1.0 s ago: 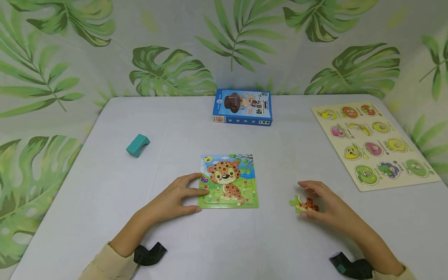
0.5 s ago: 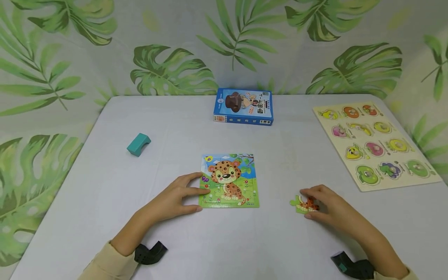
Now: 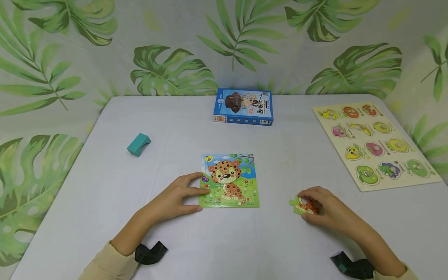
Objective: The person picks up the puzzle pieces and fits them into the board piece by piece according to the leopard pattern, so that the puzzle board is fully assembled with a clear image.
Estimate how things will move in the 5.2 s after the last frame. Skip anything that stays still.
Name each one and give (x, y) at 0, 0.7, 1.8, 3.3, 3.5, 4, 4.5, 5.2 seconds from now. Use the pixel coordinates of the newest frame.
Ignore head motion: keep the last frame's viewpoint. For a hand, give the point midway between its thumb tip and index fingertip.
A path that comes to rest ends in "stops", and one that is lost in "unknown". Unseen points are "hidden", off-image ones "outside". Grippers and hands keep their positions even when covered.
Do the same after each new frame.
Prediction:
jigsaw piece with spotted leopard body: (304, 206) (259, 191) (230, 194) stops
green jigsaw piece with leopard tail: hidden (339, 212) (339, 212) (339, 212) (339, 212) (339, 212) (339, 214) (271, 195)
right hand: (302, 205) (257, 190) (228, 195) (327, 197) (338, 202) (343, 212) (341, 213) (277, 194)

